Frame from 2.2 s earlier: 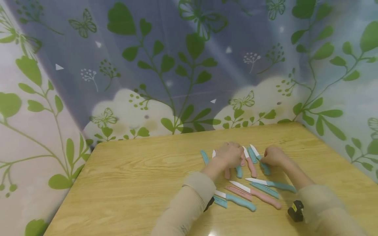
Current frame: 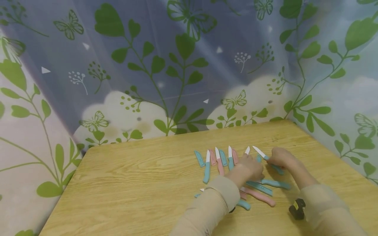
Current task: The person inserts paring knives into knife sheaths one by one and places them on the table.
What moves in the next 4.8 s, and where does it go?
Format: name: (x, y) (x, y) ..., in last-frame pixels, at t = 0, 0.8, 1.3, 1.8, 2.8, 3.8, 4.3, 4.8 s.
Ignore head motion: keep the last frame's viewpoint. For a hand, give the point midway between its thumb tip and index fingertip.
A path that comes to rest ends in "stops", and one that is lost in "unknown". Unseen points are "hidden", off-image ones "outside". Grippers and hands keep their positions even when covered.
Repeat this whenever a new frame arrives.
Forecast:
blue-handled paring knife: (268, 160) (269, 160) (268, 159) (264, 153) (213, 162) (197, 164) (195, 162) (194, 161)
blue knife sheath: (259, 159) (257, 150) (255, 144) (215, 125) (177, 130) (177, 136) (178, 137) (180, 137)
pink-handled paring knife: (246, 154) (240, 160) stops
left hand: (258, 173) (256, 167) (245, 148) (214, 130) (182, 129) (181, 133) (182, 135) (184, 135)
right hand: (268, 160) (270, 160) (267, 160) (260, 155) (212, 162) (196, 163) (194, 162) (193, 160)

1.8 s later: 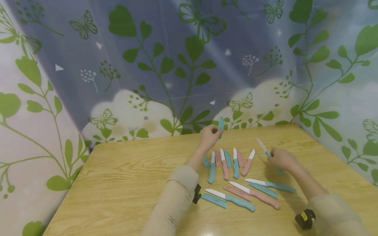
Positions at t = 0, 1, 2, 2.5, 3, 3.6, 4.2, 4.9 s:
blue-handled paring knife: (270, 156) (219, 162) (203, 164) (201, 162) (200, 161) (201, 159) (202, 158) (206, 156)
blue knife sheath: (221, 126) (183, 130) (183, 135) (184, 137) (186, 137) (188, 137) (190, 138) (197, 138)
left hand: (220, 131) (188, 129) (187, 133) (188, 135) (190, 135) (192, 135) (194, 136) (201, 137)
right hand: (266, 157) (218, 162) (202, 163) (200, 162) (199, 160) (199, 158) (200, 156) (204, 152)

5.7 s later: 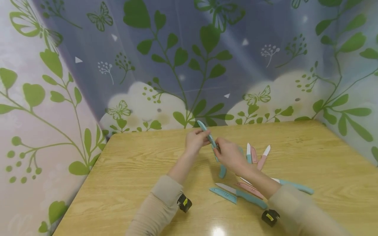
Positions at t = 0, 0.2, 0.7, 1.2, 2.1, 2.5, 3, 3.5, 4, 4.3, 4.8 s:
blue-handled paring knife: (215, 146) (199, 144) (147, 147) hidden hidden hidden (130, 164) stops
blue knife sheath: (204, 129) (194, 127) (149, 131) (135, 141) (138, 147) (138, 150) (137, 153) stops
blue-handled paring knife: (286, 184) (286, 184) (286, 184) (286, 184) (288, 183) (289, 183) (291, 182) (297, 182) (303, 179) stops
left hand: (208, 131) (197, 129) (152, 138) (137, 147) (140, 150) (146, 145) (211, 141) (250, 166) (267, 176) (273, 185) (276, 189)
right hand: (214, 148) (215, 150) (247, 152) (279, 163) (284, 179) (284, 181) (287, 180) (291, 182) (295, 178) stops

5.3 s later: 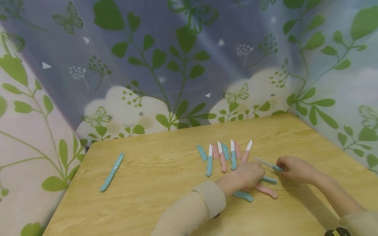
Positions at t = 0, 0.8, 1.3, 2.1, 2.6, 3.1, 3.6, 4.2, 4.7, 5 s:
blue-handled paring knife: (277, 168) (270, 164) (257, 163) (245, 164) (238, 164) (230, 165) (222, 163) (222, 159) stops
blue knife sheath: (267, 179) (240, 156) (222, 142) (215, 136) (212, 135) (208, 135) (205, 136) (208, 137) stops
left hand: (256, 181) (237, 152) (221, 138) (210, 131) (210, 130) (208, 126) (203, 126) (205, 127) stops
right hand: (273, 169) (265, 164) (252, 164) (240, 164) (234, 163) (226, 163) (218, 162) (218, 158) stops

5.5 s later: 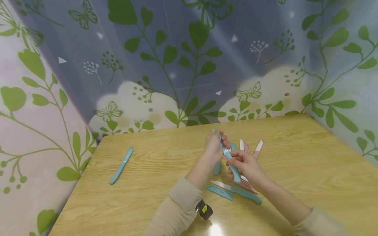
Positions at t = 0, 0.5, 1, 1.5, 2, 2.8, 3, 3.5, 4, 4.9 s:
blue-handled paring knife: (230, 158) (228, 156) (227, 151) (210, 149) (165, 146) hidden hidden hidden hidden (138, 161)
blue knife sheath: (220, 140) (219, 139) (217, 137) (204, 132) (166, 131) (150, 140) (148, 142) (145, 145) (146, 145) (143, 150)
pink-handled paring knife: (252, 183) (252, 183) (252, 183) (252, 183) (252, 183) (252, 183) (252, 183) (252, 183) (263, 184) (262, 184)
left hand: (218, 129) (219, 131) (223, 142) (209, 139) (168, 138) (152, 147) (150, 148) (146, 151) (148, 150) (226, 162)
right hand: (225, 156) (224, 155) (226, 153) (227, 153) (248, 146) (257, 149) (256, 154) (261, 172) (260, 182) (259, 182)

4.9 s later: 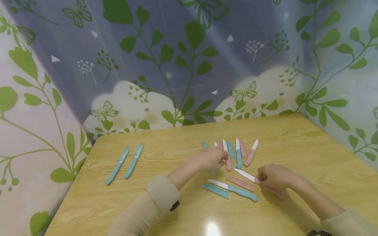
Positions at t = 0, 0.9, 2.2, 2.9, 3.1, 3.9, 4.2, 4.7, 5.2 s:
pink-handled paring knife: (259, 182) (259, 182) (260, 183) (260, 182) (258, 181) (240, 169) (238, 171) (233, 171) (230, 170)
pink knife sheath: (240, 184) (244, 185) (240, 175) (216, 142) (209, 139) (201, 138) (202, 139) (203, 140) (205, 139)
left hand: (223, 161) (236, 180) (236, 171) (219, 143) (210, 137) (203, 135) (204, 134) (207, 135) (209, 134)
right hand: (255, 180) (256, 180) (256, 181) (255, 180) (253, 178) (238, 169) (235, 170) (229, 170) (228, 169)

